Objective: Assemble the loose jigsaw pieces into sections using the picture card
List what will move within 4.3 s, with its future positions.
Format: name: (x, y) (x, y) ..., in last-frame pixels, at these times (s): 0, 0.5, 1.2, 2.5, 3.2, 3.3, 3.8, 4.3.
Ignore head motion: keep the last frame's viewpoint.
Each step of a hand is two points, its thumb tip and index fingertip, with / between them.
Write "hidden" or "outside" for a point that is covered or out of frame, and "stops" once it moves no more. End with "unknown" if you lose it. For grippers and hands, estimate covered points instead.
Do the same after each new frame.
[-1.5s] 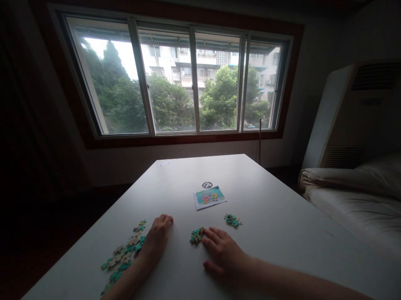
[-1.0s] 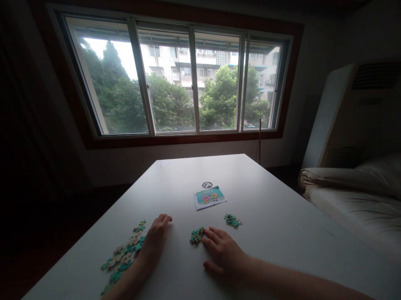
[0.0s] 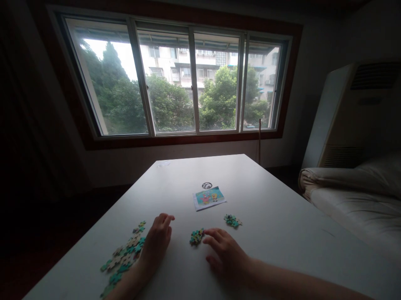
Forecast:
left hand: (166, 227)/(176, 221) (185, 240)/(198, 240) (206, 265)/(214, 263) (202, 257)/(202, 263) (201, 255)/(207, 251) (201, 255)/(207, 249) (201, 255)/(204, 258) (205, 260)/(201, 265)
right hand: (210, 261)/(202, 245) (213, 253)/(203, 247) (205, 259)/(203, 255) (203, 263)/(208, 259) (203, 262)/(209, 258) (203, 262)/(208, 258) (208, 256)/(209, 262) (208, 260)/(210, 265)

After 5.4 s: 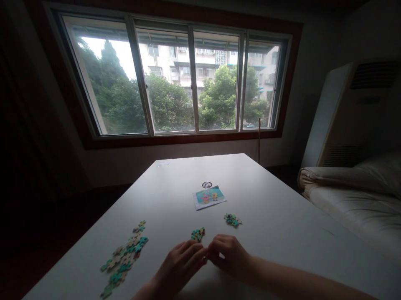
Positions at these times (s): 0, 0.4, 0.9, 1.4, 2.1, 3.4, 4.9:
teal jigsaw piece: (207, 255) (207, 254) (196, 233) (196, 232) (196, 233) (196, 233) hidden
left hand: (204, 259)/(209, 254) (205, 258)/(207, 259) (190, 241)/(194, 237) (191, 238)/(194, 230) (168, 226)/(172, 218) (155, 225)/(163, 221) (152, 228)/(163, 217)
right hand: (208, 255)/(212, 261) (207, 256)/(210, 259) (206, 262)/(202, 233) (204, 266)/(201, 236) (206, 266)/(201, 237) (207, 266)/(202, 239) (203, 266)/(198, 242)

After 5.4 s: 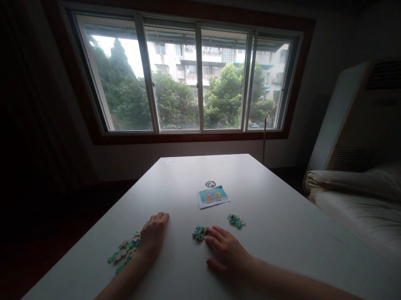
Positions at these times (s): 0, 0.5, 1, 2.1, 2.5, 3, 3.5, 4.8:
green jigsaw piece: hidden (169, 217) hidden (207, 251) (208, 258) stops
left hand: (163, 222)/(168, 219) (165, 220)/(169, 215) (163, 224)/(173, 215) (207, 266)/(215, 260) (210, 273)/(217, 268) (208, 266)/(209, 266) (208, 266)/(209, 266) (212, 265)/(214, 259)
right hand: (208, 265)/(204, 241) (209, 265)/(205, 242) (209, 266)/(205, 244) (208, 261)/(211, 261) (205, 267)/(209, 258) (211, 257)/(214, 258) (214, 254)/(216, 255) (208, 258)/(212, 261)

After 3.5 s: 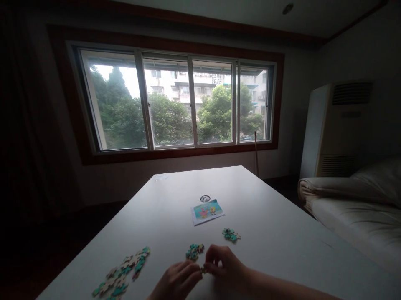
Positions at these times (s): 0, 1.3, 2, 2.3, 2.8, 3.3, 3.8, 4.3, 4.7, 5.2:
green jigsaw piece: (204, 270) (202, 270) (204, 272) (202, 269) (202, 269) (205, 261) stops
left hand: (200, 279)/(202, 281) (204, 278)/(206, 272) (199, 272)/(202, 276) (197, 270)/(201, 274) (198, 271)/(202, 275) (194, 263)/(198, 239) (198, 273)/(204, 248) (196, 272)/(203, 247) (179, 246)/(180, 233) (159, 239)/(160, 235)
right hand: (207, 268)/(209, 269) (201, 272)/(205, 276) (205, 269)/(205, 271) (205, 275)/(203, 270) (208, 276)/(204, 271) (210, 269)/(205, 262) (209, 264)/(202, 261) (209, 262)/(201, 255) (211, 262)/(201, 256) (209, 261)/(202, 260)

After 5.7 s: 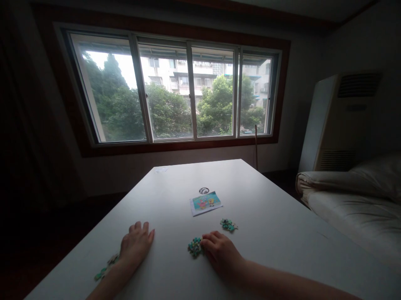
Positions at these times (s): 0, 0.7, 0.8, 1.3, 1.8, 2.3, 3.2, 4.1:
left hand: (151, 229)/(148, 230) (151, 228)/(153, 231) (151, 230)/(154, 230) (172, 229)/(173, 229) (201, 266)/(204, 265) (200, 266)/(205, 267) (198, 258)/(204, 257) (197, 256)/(201, 262)
right hand: (206, 250)/(200, 249) (207, 251)/(200, 249) (207, 251)/(200, 248) (209, 256)/(200, 246) (197, 278)/(196, 271) (206, 265)/(209, 267) (211, 262)/(212, 264) (208, 259)/(205, 262)

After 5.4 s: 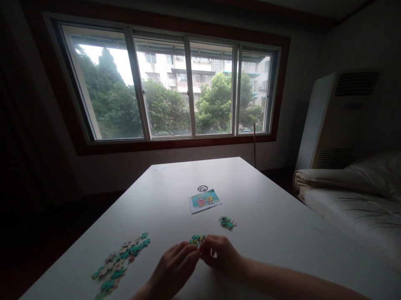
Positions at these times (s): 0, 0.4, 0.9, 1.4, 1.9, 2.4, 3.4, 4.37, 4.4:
yellow-green jigsaw piece: (200, 250) (200, 250) (200, 253) (200, 253) (201, 251) (201, 251) (202, 247) (223, 217) (223, 217)
left hand: (195, 258)/(201, 258) (198, 257)/(199, 262) (198, 260)/(203, 251) (198, 258)/(203, 253) (198, 258)/(203, 254) (198, 256)/(199, 255) (192, 254)/(202, 245) (163, 230)/(166, 222) (162, 230)/(165, 222)
right hand: (202, 255)/(201, 259) (200, 254)/(205, 259) (202, 257)/(207, 260) (202, 257)/(206, 258) (202, 256)/(206, 256) (202, 255)/(207, 257) (206, 250)/(208, 255) (227, 218)/(224, 218) (227, 218)/(224, 218)

